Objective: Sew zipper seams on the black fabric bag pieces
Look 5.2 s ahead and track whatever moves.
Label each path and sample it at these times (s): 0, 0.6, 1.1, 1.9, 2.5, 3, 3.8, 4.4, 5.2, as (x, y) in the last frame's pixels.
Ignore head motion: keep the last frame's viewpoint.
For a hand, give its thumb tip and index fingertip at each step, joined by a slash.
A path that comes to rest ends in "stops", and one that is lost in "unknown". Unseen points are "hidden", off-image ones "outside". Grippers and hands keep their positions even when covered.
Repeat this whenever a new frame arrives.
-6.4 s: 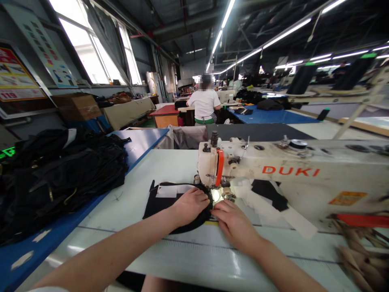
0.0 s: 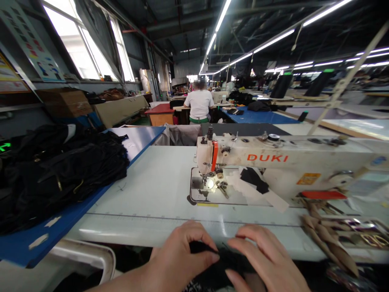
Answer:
black zippered bag piece with white label: (216, 268) (205, 263) (193, 261) (174, 208) (174, 209) (180, 200) (185, 191) (183, 192) (180, 188)
left hand: (215, 255)/(216, 253) (202, 244)/(196, 241) (184, 224)/(184, 231) (199, 190)/(197, 190) (196, 189)/(199, 187) (200, 183)/(202, 180) (207, 172)/(209, 171) (198, 177)/(200, 174) (183, 199)/(186, 187)
right hand: (235, 266)/(231, 255) (233, 248)/(233, 261) (215, 244)/(224, 258) (203, 210)/(204, 213) (204, 207)/(201, 209) (208, 200)/(203, 200) (211, 196)/(204, 194) stops

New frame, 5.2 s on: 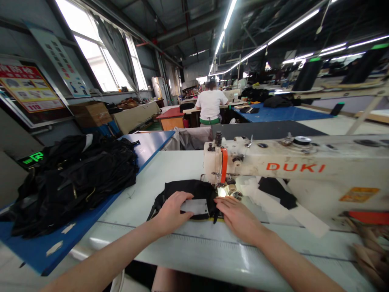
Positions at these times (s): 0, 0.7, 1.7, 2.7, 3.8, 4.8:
left hand: (190, 212)/(194, 199) (211, 215)/(218, 213) (218, 204)/(215, 208) (209, 196)/(214, 195) (218, 204)/(219, 206) (214, 208)/(223, 205)

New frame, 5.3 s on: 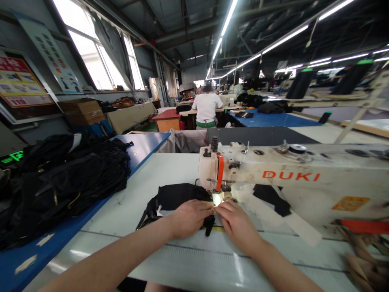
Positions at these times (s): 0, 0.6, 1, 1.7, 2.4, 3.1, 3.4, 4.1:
black zippered bag piece with white label: (176, 203) (177, 199) (177, 198) (176, 198) (175, 197) (178, 189) (177, 189) (153, 223)
left hand: (205, 219)/(217, 213) (204, 213)/(215, 210) (204, 212)/(214, 210) (204, 210)/(214, 208) (204, 210)/(213, 208) (204, 201)/(213, 200) (204, 200)/(212, 199) (177, 236)/(185, 215)
right hand: (224, 216)/(213, 214) (219, 209)/(212, 208) (220, 210)/(212, 208) (222, 213)/(213, 211) (220, 213)/(212, 211) (222, 209)/(214, 207) (222, 210)/(215, 207) (221, 215)/(212, 213)

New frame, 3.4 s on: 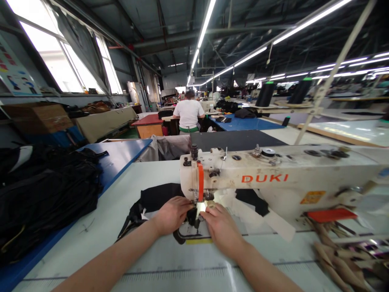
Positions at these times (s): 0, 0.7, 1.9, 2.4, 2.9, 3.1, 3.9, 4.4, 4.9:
black zippered bag piece with white label: (158, 203) (127, 253) hidden hidden hidden hidden hidden hidden hidden
left hand: (188, 212)/(197, 209) (157, 262)/(166, 236) (15, 187)/outside outside outside/(15, 287) outside outside outside outside

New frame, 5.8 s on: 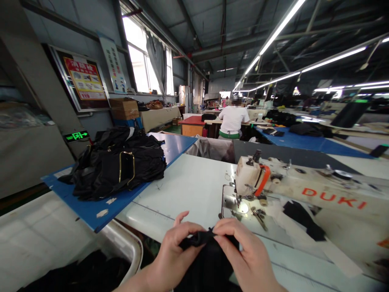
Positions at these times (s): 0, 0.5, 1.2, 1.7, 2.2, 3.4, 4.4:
black bag piece with gold zipper: (207, 264) (188, 179) (197, 195) (200, 195) (201, 195) stops
small black fabric tab: hidden hidden hidden (301, 216) (295, 213) (237, 214) (232, 215)
left hand: (198, 241)/(205, 236) (204, 204)/(212, 201) (212, 211)/(218, 208) (214, 213)/(221, 210) (217, 215)/(222, 210) (217, 208)/(222, 200) (221, 210)/(226, 207)
right hand: (220, 236)/(216, 239) (191, 220)/(189, 204) (288, 237)/(277, 231) (310, 224)/(307, 217) (306, 219)/(302, 217) (252, 221)/(247, 218) (241, 228)/(232, 219)

